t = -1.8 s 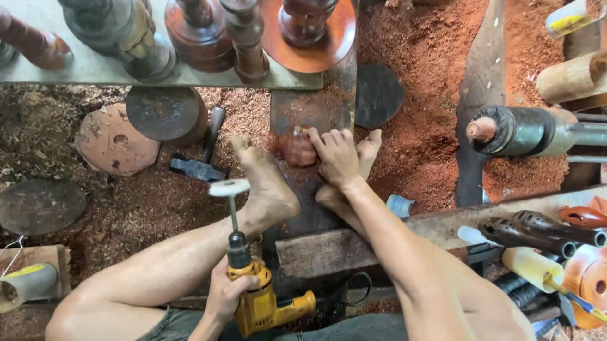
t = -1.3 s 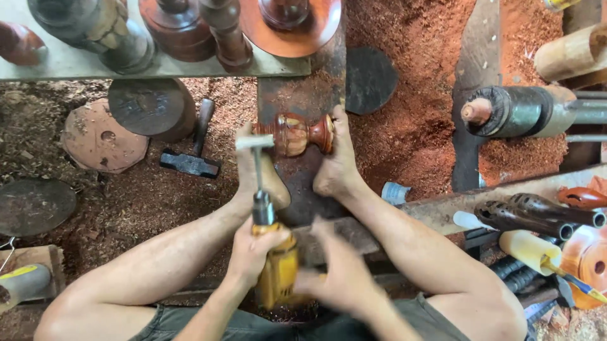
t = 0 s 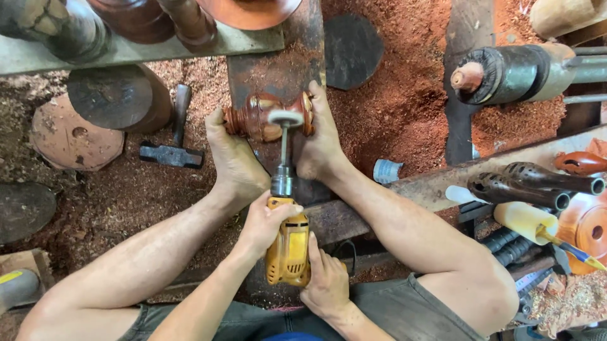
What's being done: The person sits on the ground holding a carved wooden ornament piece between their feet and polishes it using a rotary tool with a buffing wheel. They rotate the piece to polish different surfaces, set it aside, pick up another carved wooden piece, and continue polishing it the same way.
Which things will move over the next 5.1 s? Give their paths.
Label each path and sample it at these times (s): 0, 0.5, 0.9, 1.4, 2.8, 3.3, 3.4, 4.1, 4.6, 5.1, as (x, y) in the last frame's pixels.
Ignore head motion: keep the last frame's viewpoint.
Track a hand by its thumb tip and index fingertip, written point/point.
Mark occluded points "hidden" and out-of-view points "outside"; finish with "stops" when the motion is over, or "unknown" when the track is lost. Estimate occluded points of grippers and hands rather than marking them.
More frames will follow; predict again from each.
yellow electric drill with buffing wheel: (286, 225) (271, 211) (285, 207) (284, 200) (275, 204) (270, 200) (271, 199) (258, 197) (260, 196) (286, 196)
left hand: (298, 206)/(291, 200) (279, 191)/(273, 188) (295, 187)/(287, 181) (296, 184)/(287, 179) (285, 186)/(278, 182) (279, 180)/(272, 175) (278, 180)/(272, 175) (264, 177)/(258, 174) (267, 176)/(262, 173) (297, 176)/(290, 171)
right hand: (309, 278)/(316, 232) (301, 261)/(301, 215) (307, 260)/(311, 213) (303, 255)/(311, 211) (302, 255)/(303, 210) (299, 252)/(301, 205) (300, 251)/(300, 204) (291, 251)/(285, 202) (294, 250)/(290, 202) (310, 250)/(314, 201)

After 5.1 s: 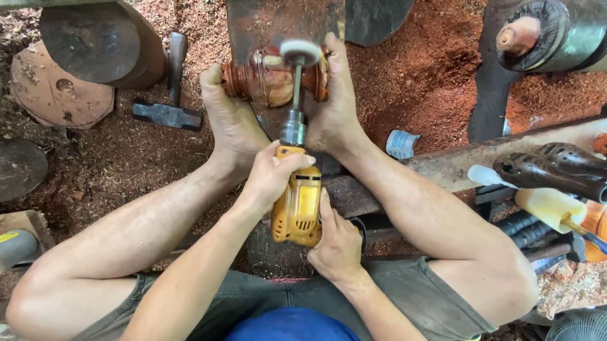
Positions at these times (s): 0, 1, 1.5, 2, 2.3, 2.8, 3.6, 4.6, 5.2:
yellow electric drill with buffing wheel: (295, 180) (284, 202) (277, 194) (236, 253) (229, 271) (263, 229) (295, 188) (291, 190) (296, 202)
glossy red-brown carved wooden ornament: (274, 78) (274, 78) (274, 78) (274, 88) (276, 90) (282, 76) stops
left hand: (309, 159)/(301, 152) (297, 181)/(290, 173) (288, 175)/(282, 169) (237, 245)/(240, 226) (230, 262)/(231, 243) (269, 206)/(264, 196) (302, 169)/(296, 164) (301, 173)/(294, 164) (306, 180)/(299, 171)
right hand: (317, 239)/(327, 189) (311, 253)/(314, 208) (305, 244)/(307, 203) (282, 137)/(290, 53) (285, 121)/(274, 64) (297, 234)/(305, 183) (326, 242)/(328, 194) (322, 244)/(325, 198) (320, 251)/(326, 207)

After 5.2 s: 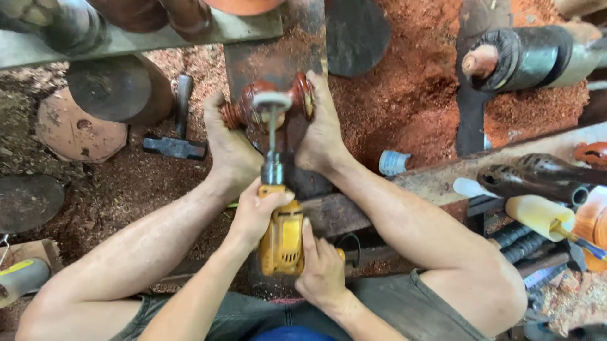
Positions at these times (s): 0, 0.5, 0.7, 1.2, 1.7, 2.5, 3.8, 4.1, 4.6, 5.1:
yellow electric drill with buffing wheel: (280, 216) (284, 207) (285, 204) (281, 197) (275, 195) (275, 209) (273, 201) (279, 197) (262, 194) (264, 190)
left hand: (287, 195)/(282, 188) (295, 186)/(288, 180) (297, 185)/(289, 180) (293, 181)/(285, 175) (283, 177)/(276, 171) (284, 190)/(278, 183) (277, 178)/(270, 171) (287, 174)/(281, 170) (268, 176)/(263, 169) (269, 168)/(265, 163)
right hand: (306, 264)/(307, 220) (300, 259)/(312, 213) (296, 254)/(313, 211) (299, 250)/(310, 207) (298, 250)/(303, 205) (301, 257)/(304, 213) (300, 248)/(299, 203) (304, 249)/(307, 201) (295, 243)/(290, 196) (295, 243)/(292, 192)

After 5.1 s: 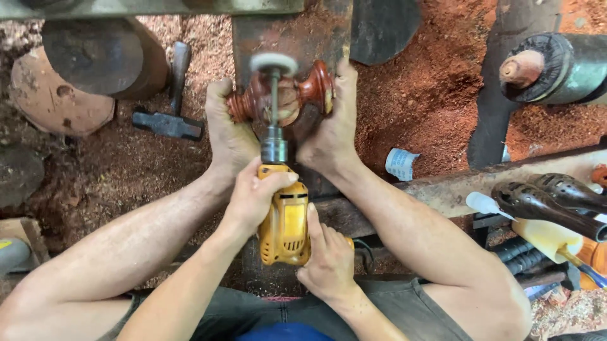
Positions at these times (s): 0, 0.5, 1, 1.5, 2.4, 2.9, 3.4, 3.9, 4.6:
yellow electric drill with buffing wheel: (283, 198) (296, 196) (287, 206) (297, 204) (296, 202) (236, 249) (219, 271) (251, 253) (303, 218)
left hand: (291, 176)/(285, 168) (310, 179)/(302, 171) (300, 186)/(292, 178) (312, 182)/(302, 175) (309, 180)/(300, 171) (234, 230)/(231, 213) (222, 269)/(225, 246) (256, 233)/(254, 222) (318, 197)/(310, 188)
right hand: (310, 255)/(314, 205) (316, 259)/(329, 209) (311, 273)/(323, 218) (313, 269)/(330, 216) (313, 261)/(327, 213) (277, 290)/(275, 215) (291, 132)/(279, 74) (296, 220)/(331, 150) (320, 271)/(336, 229)

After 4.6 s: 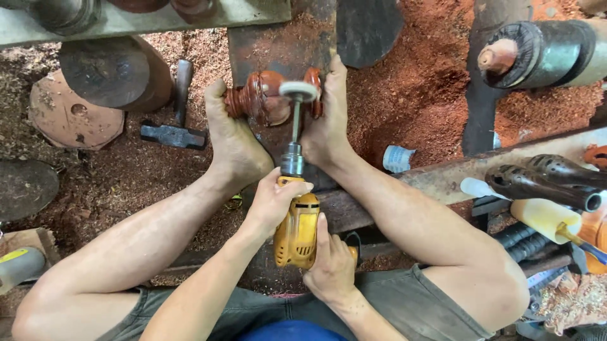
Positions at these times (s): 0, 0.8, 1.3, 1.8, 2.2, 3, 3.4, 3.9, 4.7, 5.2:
yellow electric drill with buffing wheel: (295, 207) (283, 214) (294, 204) (291, 199) (281, 197) (276, 203) (283, 207) (287, 197) (286, 195) (284, 210)
left hand: (307, 185)/(299, 179) (292, 193)/(285, 184) (306, 183)/(299, 177) (303, 180)/(295, 174) (291, 178)/(284, 172) (283, 179)/(277, 175) (294, 181)/(285, 175) (300, 178)/(293, 172) (299, 172)/(290, 166) (297, 189)/(289, 183)
right hand: (316, 258)/(325, 214) (309, 265)/(313, 217) (312, 255)/(323, 210) (311, 253)/(321, 208) (307, 251)/(311, 207) (303, 257)/(306, 207) (306, 260)/(314, 211) (307, 253)/(318, 206) (305, 250)/(317, 201) (300, 259)/(313, 216)

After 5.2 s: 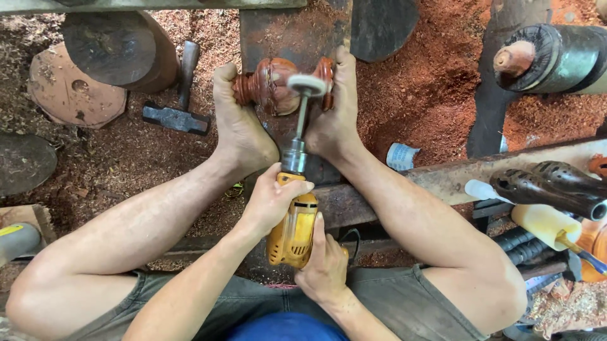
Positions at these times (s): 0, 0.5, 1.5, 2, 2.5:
yellow electric drill with buffing wheel: (292, 204) (274, 197) (275, 170) (280, 183) (287, 196)
left hand: (307, 183)/(299, 177) (285, 172)/(278, 166) (285, 145)/(282, 143) (294, 159)/(286, 153) (301, 170)/(293, 164)
right hand: (305, 254)/(322, 212) (299, 246)/(305, 200) (298, 233)/(306, 179) (299, 245)/(314, 189) (300, 256)/(319, 205)

